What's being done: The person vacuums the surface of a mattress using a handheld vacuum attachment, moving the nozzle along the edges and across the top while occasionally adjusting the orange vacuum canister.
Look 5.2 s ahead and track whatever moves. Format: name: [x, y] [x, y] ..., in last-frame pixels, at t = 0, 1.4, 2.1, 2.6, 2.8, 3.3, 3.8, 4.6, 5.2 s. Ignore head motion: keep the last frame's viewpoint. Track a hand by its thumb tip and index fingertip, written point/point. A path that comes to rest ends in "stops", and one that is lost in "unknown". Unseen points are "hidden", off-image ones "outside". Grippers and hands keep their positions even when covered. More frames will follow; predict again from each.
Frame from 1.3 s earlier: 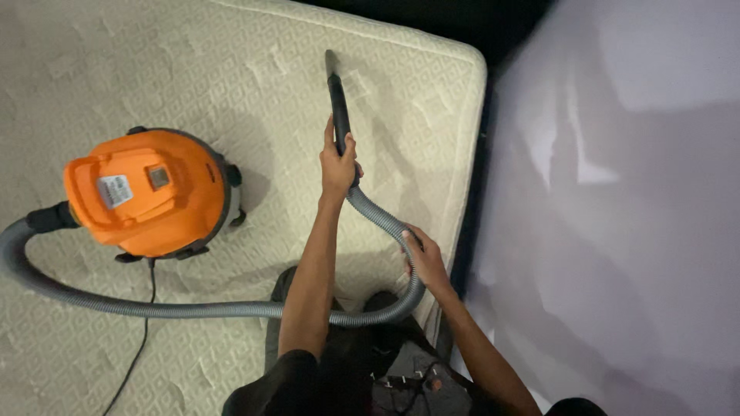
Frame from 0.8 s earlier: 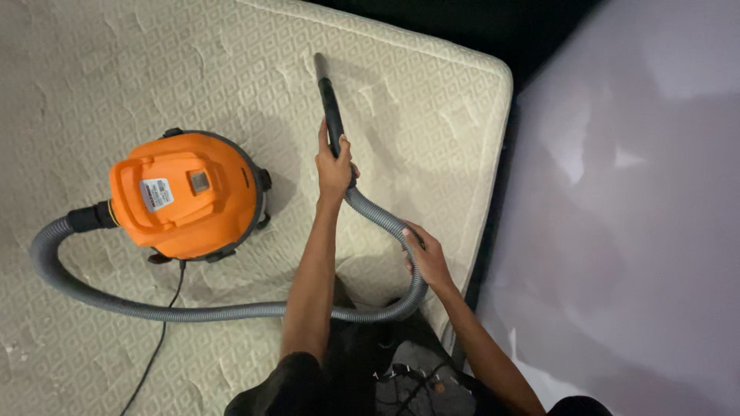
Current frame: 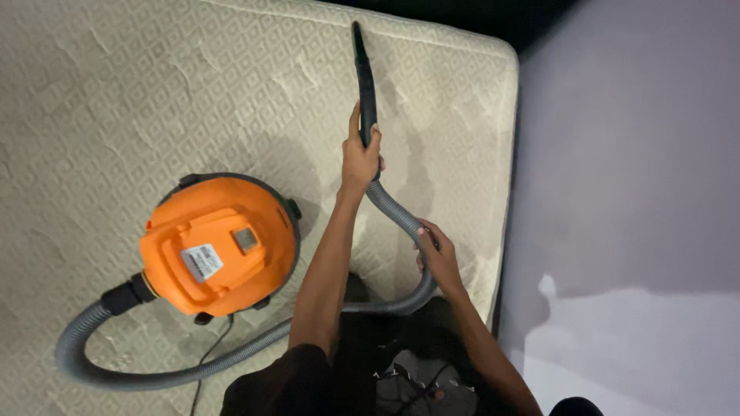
black vacuum nozzle wand with gray hose: [368, 102] [322, 72] [341, 78] [390, 88] [379, 85] [383, 92] [439, 116] [353, 104] [260, 104]
left hand: [376, 125]/[357, 100] [328, 97]/[314, 76] [348, 100]/[332, 78] [391, 110]/[379, 88] [381, 108]/[368, 86] [387, 113]/[372, 92] [440, 135]/[429, 110] [361, 125]/[344, 102] [273, 122]/[254, 105]
right hand: [420, 230]/[415, 221] [366, 206]/[366, 200] [388, 208]/[387, 201] [402, 223]/[408, 215] [399, 223]/[407, 213] [409, 230]/[414, 217] [430, 249]/[436, 238] [398, 235]/[402, 221] [345, 219]/[349, 205]

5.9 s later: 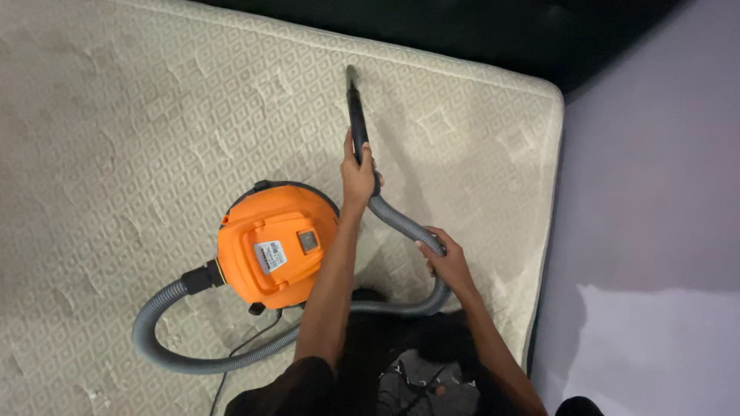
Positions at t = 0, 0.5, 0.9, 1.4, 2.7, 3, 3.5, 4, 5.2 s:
black vacuum nozzle wand with gray hose: [358, 128] [351, 132] [392, 136] [405, 138] [382, 133] [413, 139] [386, 141] [364, 148] [381, 160]
left hand: [366, 145]/[351, 128] [359, 146]/[342, 130] [398, 150]/[382, 132] [409, 155]/[394, 137] [385, 148]/[372, 132] [417, 154]/[403, 136] [389, 159]/[376, 143] [373, 166]/[355, 151] [390, 183]/[370, 165]
right hand: [418, 245]/[422, 230] [417, 245]/[421, 230] [439, 255]/[440, 243] [444, 261]/[444, 247] [423, 253]/[427, 239] [440, 261]/[446, 244] [430, 260]/[434, 236] [421, 260]/[426, 238] [434, 276]/[437, 255]

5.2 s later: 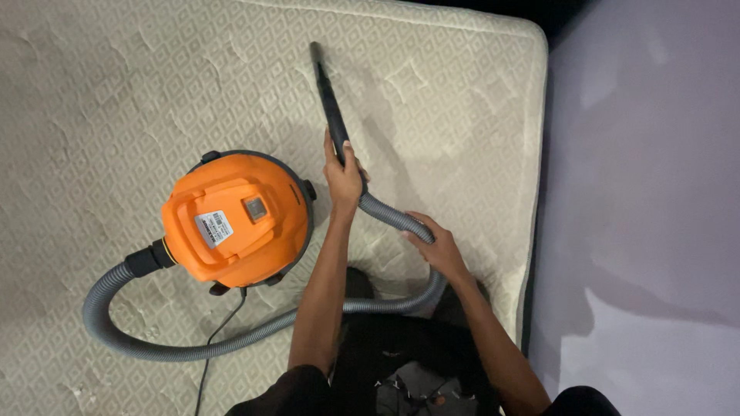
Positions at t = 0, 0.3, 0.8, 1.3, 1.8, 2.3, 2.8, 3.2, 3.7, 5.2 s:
black vacuum nozzle wand with gray hose: [335, 119] [346, 121] [358, 108] [352, 121] [438, 132] [478, 130] [460, 107] [383, 91] [389, 79] [452, 76]
left hand: [348, 143]/[327, 127] [358, 142]/[337, 125] [364, 129]/[350, 111] [362, 136]/[347, 118] [444, 147]/[428, 127] [483, 150]/[468, 127] [463, 130]/[451, 108] [388, 116]/[375, 100] [394, 98]/[381, 85] [455, 89]/[445, 77]
right hand: [403, 235]/[407, 214] [409, 240]/[413, 217] [409, 232]/[414, 208] [410, 235]/[415, 211] [459, 252]/[464, 232] [487, 256]/[496, 236] [477, 241]/[485, 222] [432, 220]/[439, 198] [430, 209]/[438, 186] [462, 208]/[472, 181]

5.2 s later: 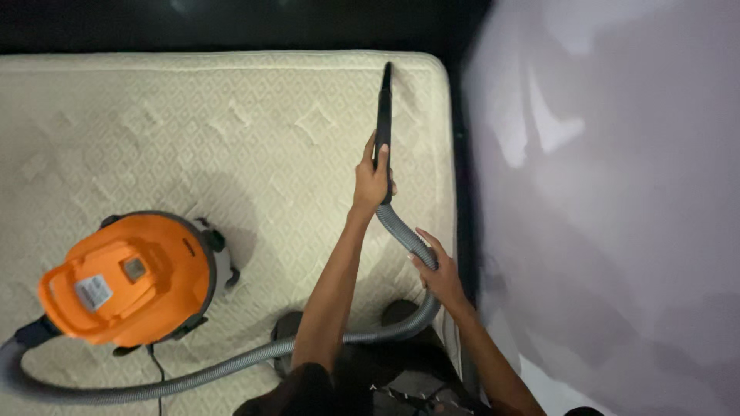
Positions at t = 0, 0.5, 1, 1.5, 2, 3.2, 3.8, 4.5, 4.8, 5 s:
black vacuum nozzle wand with gray hose: [383, 132] [335, 150] [408, 152] [393, 152] [327, 153] [303, 154] [366, 162] [351, 161] [315, 156] [288, 154]
left hand: [386, 146]/[377, 131] [341, 164]/[330, 150] [410, 165]/[401, 149] [395, 163]/[388, 148] [326, 167]/[322, 152] [303, 170]/[299, 152] [362, 177]/[361, 158] [348, 175]/[347, 156] [313, 170]/[310, 155] [291, 168]/[285, 152]
right hand: [410, 258]/[418, 229] [391, 266]/[396, 234] [427, 274]/[431, 244] [408, 268]/[413, 237] [359, 266]/[361, 238] [319, 266]/[329, 244] [350, 274]/[362, 254] [359, 272]/[365, 251] [342, 265]/[345, 244] [330, 260]/[336, 240]

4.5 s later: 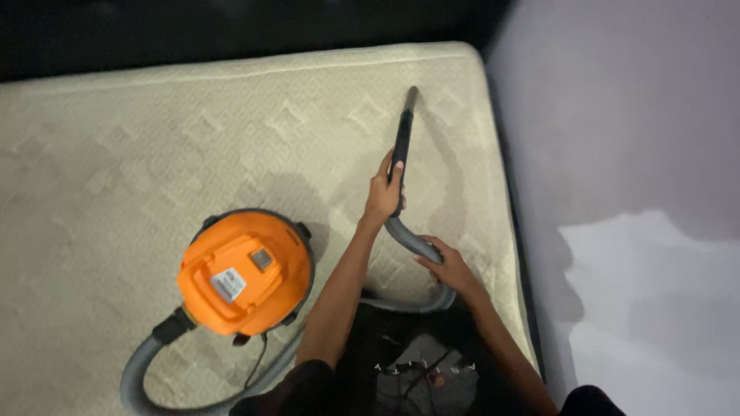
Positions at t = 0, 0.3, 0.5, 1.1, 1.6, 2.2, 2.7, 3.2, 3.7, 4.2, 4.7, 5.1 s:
black vacuum nozzle wand with gray hose: [400, 150] [366, 149] [340, 148] [371, 144] [394, 139] [297, 111] [306, 89] [345, 110] [381, 123] [438, 125] [465, 128] [438, 124]
left hand: [401, 163]/[395, 147] [366, 161]/[359, 149] [345, 161]/[335, 148] [375, 159]/[364, 144] [396, 152]/[388, 139] [302, 123]/[293, 111] [312, 99]/[295, 79] [350, 122]/[337, 104] [384, 132]/[373, 119] [441, 137]/[428, 122] [465, 143]/[453, 127] [442, 139]/[427, 123]
right hand: [415, 259]/[417, 238] [400, 252]/[398, 232] [388, 248]/[390, 229] [405, 249]/[406, 235] [413, 249]/[415, 235] [367, 219]/[370, 202] [389, 241]/[390, 237] [437, 228]/[447, 228] [466, 234]/[473, 230] [496, 248]/[499, 231] [503, 260]/[515, 244] [484, 255]/[487, 225]

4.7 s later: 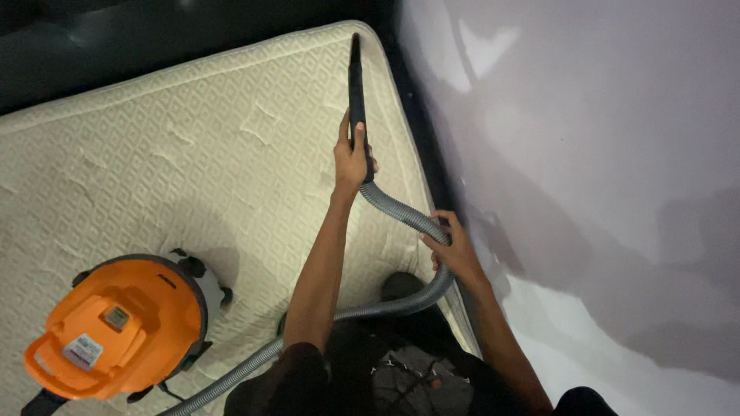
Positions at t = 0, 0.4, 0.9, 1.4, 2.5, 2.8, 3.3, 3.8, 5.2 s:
black vacuum nozzle wand with gray hose: [357, 109] [328, 109] [358, 118] [277, 127] [162, 179] [161, 175] [139, 174] [160, 158] [231, 123]
left hand: [360, 124]/[350, 109] [336, 124]/[322, 110] [361, 130]/[351, 114] [282, 141]/[272, 128] [174, 188]/[167, 179] [173, 184]/[164, 173] [153, 182]/[145, 175] [171, 170]/[161, 160] [241, 136]/[229, 123]
right hand: [421, 236]/[433, 217] [401, 235]/[400, 204] [401, 251]/[405, 220] [363, 242]/[360, 212] [286, 254]/[280, 225] [283, 253]/[277, 224] [268, 243]/[263, 216] [277, 241]/[281, 227] [320, 232]/[322, 207]

